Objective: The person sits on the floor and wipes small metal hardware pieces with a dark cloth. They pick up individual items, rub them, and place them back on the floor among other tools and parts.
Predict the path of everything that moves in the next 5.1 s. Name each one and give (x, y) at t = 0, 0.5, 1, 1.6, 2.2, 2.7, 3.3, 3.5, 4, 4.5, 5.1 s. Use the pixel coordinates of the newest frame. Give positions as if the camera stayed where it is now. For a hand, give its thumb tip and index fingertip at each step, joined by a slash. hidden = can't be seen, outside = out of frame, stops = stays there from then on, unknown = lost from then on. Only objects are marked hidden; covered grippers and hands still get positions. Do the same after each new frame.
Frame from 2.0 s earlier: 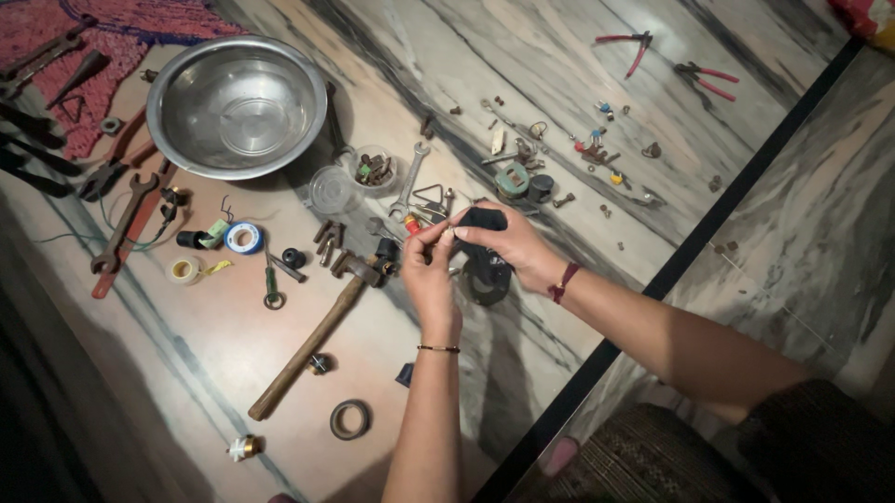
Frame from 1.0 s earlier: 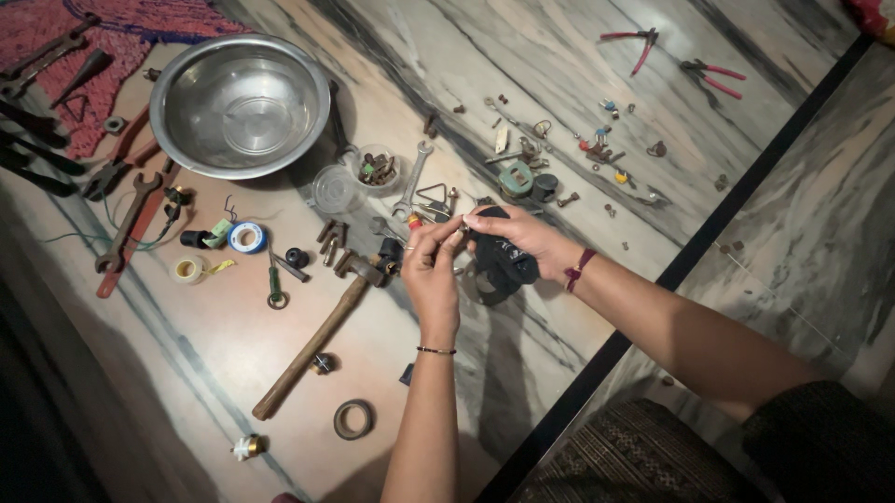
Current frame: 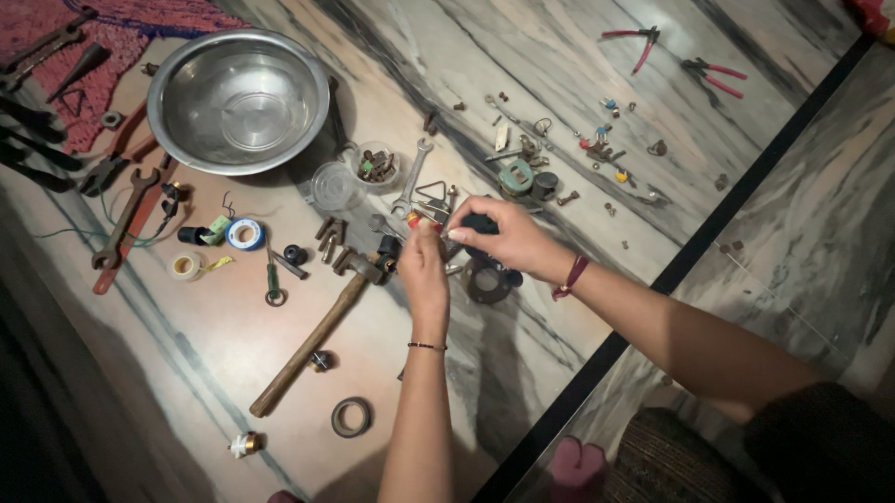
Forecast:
dark cloth: (485, 243) (480, 226) (482, 226) (487, 228) (488, 229) (486, 230) (506, 243) (506, 246) (502, 247) (504, 246) (500, 239)
small metal bolt with nut: (446, 233) (447, 229) (453, 226) (457, 226) (455, 229) (456, 231) (473, 200) (469, 207) (456, 216) stops
left hand: (426, 223)/(441, 236) (433, 218)/(440, 250) (439, 216)/(449, 233) (441, 213)/(457, 228) (430, 207)/(452, 237) (440, 215)/(464, 240) (452, 213)/(449, 203) (461, 209)/(464, 202) (440, 206)/(453, 208) (444, 209)/(457, 209) (431, 213)/(441, 208)
right hand: (454, 237)/(456, 231) (454, 235)/(456, 226) (461, 230)/(459, 215) (465, 233)/(465, 217) (466, 234)/(466, 218) (464, 236)/(466, 220) (489, 193)/(480, 200) (484, 197)/(476, 210) (475, 212)/(469, 214) (472, 218)/(470, 206) (464, 219)/(464, 210)

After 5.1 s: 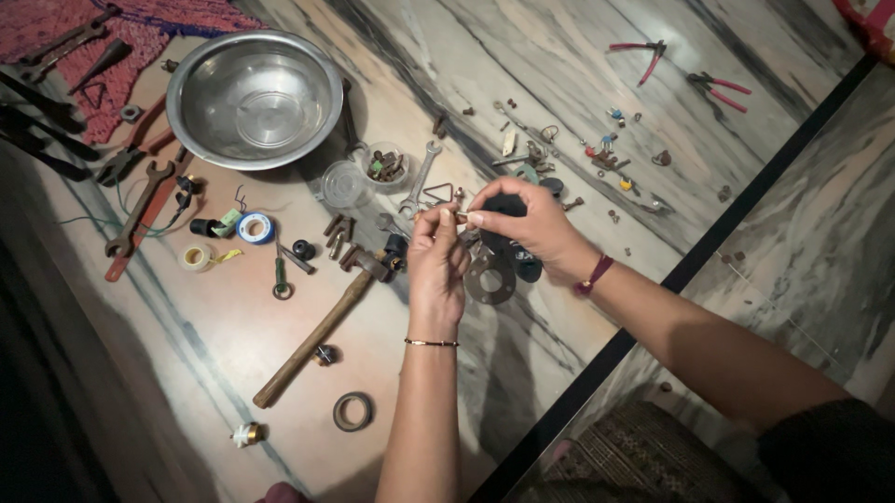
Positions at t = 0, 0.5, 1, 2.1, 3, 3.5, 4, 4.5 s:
dark cloth: (509, 240) (508, 246) (494, 252) (489, 253) (490, 258) (491, 259) (487, 254) (482, 249)
small metal bolt with nut: (461, 218) (462, 221) (451, 213) stops
left hand: (442, 212)/(451, 208) (449, 212)/(448, 216) (430, 212)/(438, 197) (439, 208)/(432, 184) (440, 205)/(438, 191) (436, 206)/(448, 195) (438, 204)/(450, 202) (433, 204)/(441, 211)
right hand: (475, 219)/(475, 210) (474, 221)/(472, 213) (468, 212)/(465, 208) (461, 212)/(460, 208) (464, 216)/(463, 216) (463, 215)/(463, 216) stops

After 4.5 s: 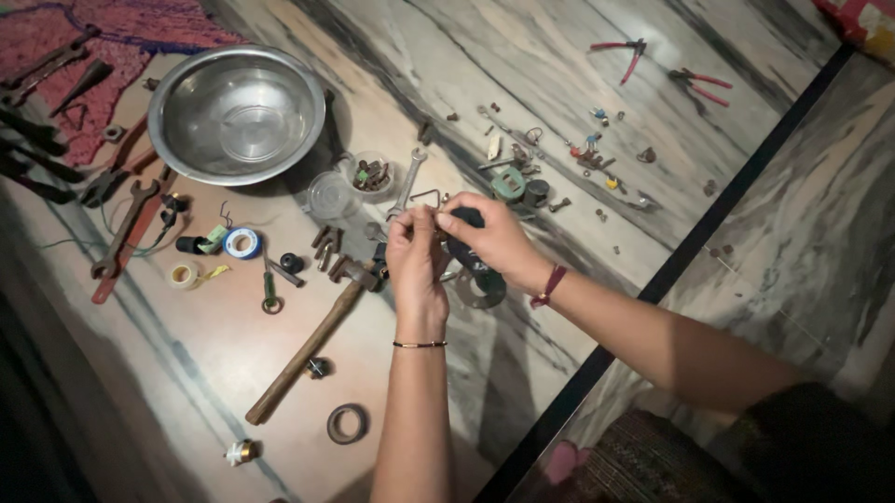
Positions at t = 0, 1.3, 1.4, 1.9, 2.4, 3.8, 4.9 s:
dark cloth: (467, 250) (459, 247) (461, 252) (464, 256) (463, 259) (452, 240) (483, 257)
small metal bolt with nut: (434, 215) (425, 216) (424, 214) (423, 210) (424, 208) (423, 210) (423, 240)
left hand: (415, 208)/(425, 214) (413, 207)/(406, 192) (412, 209)/(409, 193) (411, 207)/(402, 197) (411, 209)/(411, 205) (414, 212)/(422, 212) (382, 237)/(413, 219)
right hand: (440, 221)/(443, 221) (432, 225)/(436, 223) (431, 222)/(434, 226) (433, 218)/(430, 218) (434, 212)/(433, 219) (429, 213)/(437, 212) (455, 205)/(455, 219)

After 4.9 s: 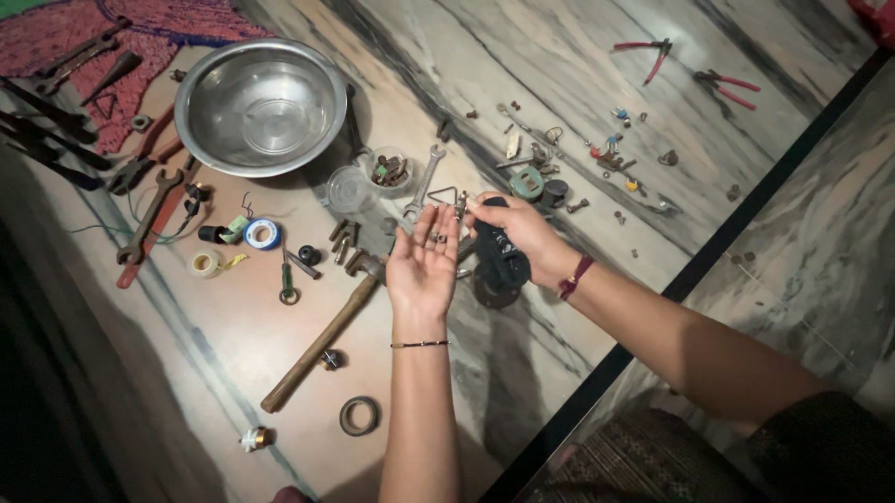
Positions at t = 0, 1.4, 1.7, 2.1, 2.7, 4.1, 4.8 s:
dark cloth: (499, 256) (488, 271) (489, 269) (486, 266) (487, 265) (479, 264) (479, 266)
small metal bolt with nut: (439, 238) (456, 214) (452, 219) (451, 214) (443, 220) stops
left hand: (399, 233)/(430, 216) (452, 224)/(452, 191) (412, 212)/(421, 193) (440, 215)/(441, 203) (430, 209)/(440, 223) (430, 212)/(433, 206) (422, 208)/(439, 203)
right hand: (473, 204)/(473, 217) (463, 223)/(454, 228) (468, 219)/(462, 225) (467, 214)/(459, 223) (456, 227)/(458, 236) (453, 215)/(451, 224) (455, 217)/(452, 226)

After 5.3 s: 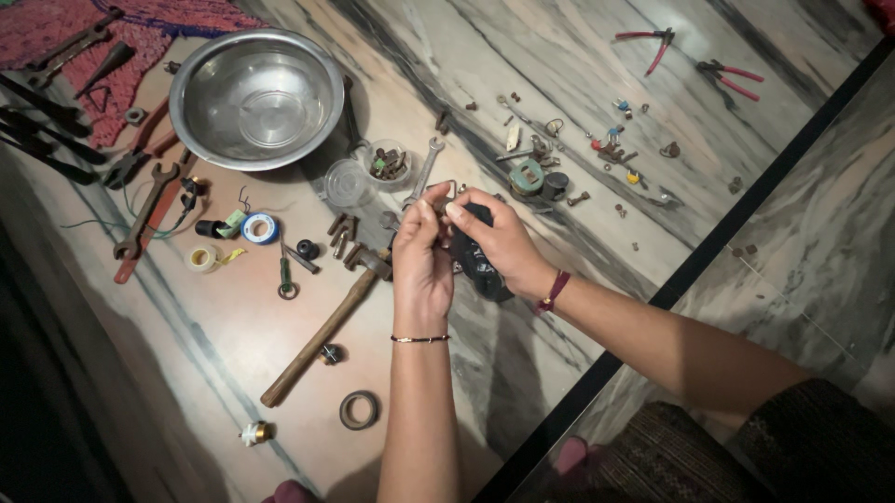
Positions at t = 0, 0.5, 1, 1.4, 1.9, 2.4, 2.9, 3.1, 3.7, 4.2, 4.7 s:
dark cloth: (477, 258) (477, 259) (476, 256) (483, 257) (494, 260) (467, 223) (471, 224) (430, 226) (407, 227) (425, 225) (444, 235)
small metal bolt with nut: (439, 207) (439, 204) (441, 204) (444, 204) (437, 229) (440, 215) (430, 221) hidden hidden hidden hidden
left hand: (425, 201)/(442, 190) (419, 201)/(432, 191) (429, 203)/(439, 201) (404, 207)/(441, 193) (404, 212)/(444, 196) (386, 207)/(437, 176) (384, 210)/(429, 181) (394, 220)/(421, 211) (389, 238)/(415, 222) (398, 237)/(417, 218) (416, 243)/(421, 232)
right hand: (452, 210)/(451, 219) (451, 209)/(449, 217) (453, 208)/(449, 218) (460, 202)/(452, 216) (470, 195)/(466, 224) (455, 208)/(462, 188) (459, 197)/(464, 192) (419, 230)/(420, 213) (402, 235)/(409, 213) (422, 234)/(426, 214) (429, 239)/(434, 232)

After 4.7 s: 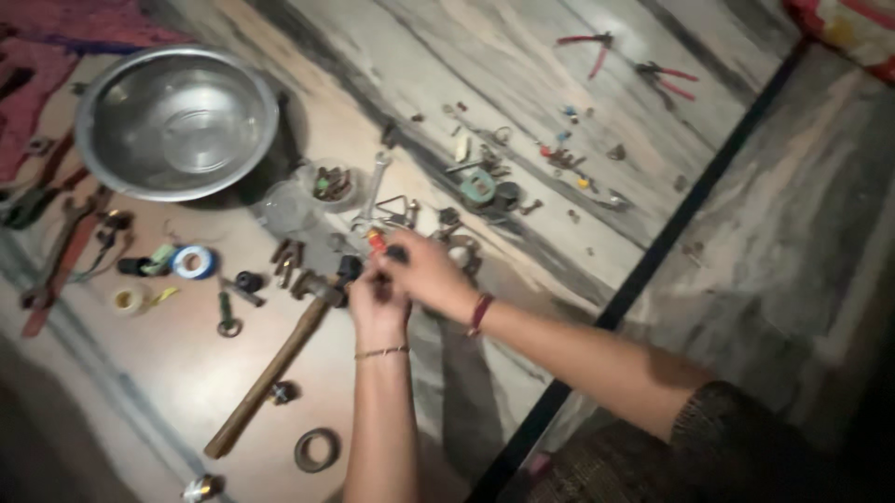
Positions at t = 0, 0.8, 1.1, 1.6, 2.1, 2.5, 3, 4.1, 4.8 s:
dark cloth: (397, 256) (430, 274) (460, 277) (553, 281) (602, 283) (603, 270) (548, 307) (474, 270) (459, 268)
small metal nut: (573, 215) (573, 215) (573, 215) (573, 215) (573, 215) hidden hidden (433, 253) (419, 250)
left hand: (374, 261)/(378, 249) (314, 218)/(336, 202) (391, 231)/(410, 223) (522, 271)/(525, 265) (561, 231)/(560, 210) (535, 247)/(539, 235) (489, 290)/(491, 279) (414, 254)/(417, 251) (409, 255)/(410, 253)
right hand: (381, 262)/(387, 254) (408, 242)/(408, 246) (443, 247)/(442, 249) (551, 286)/(543, 280) (594, 254)/(598, 253) (596, 237)/(597, 239) (530, 277)/(529, 275) (440, 257)/(445, 244) (433, 250)/(429, 240)

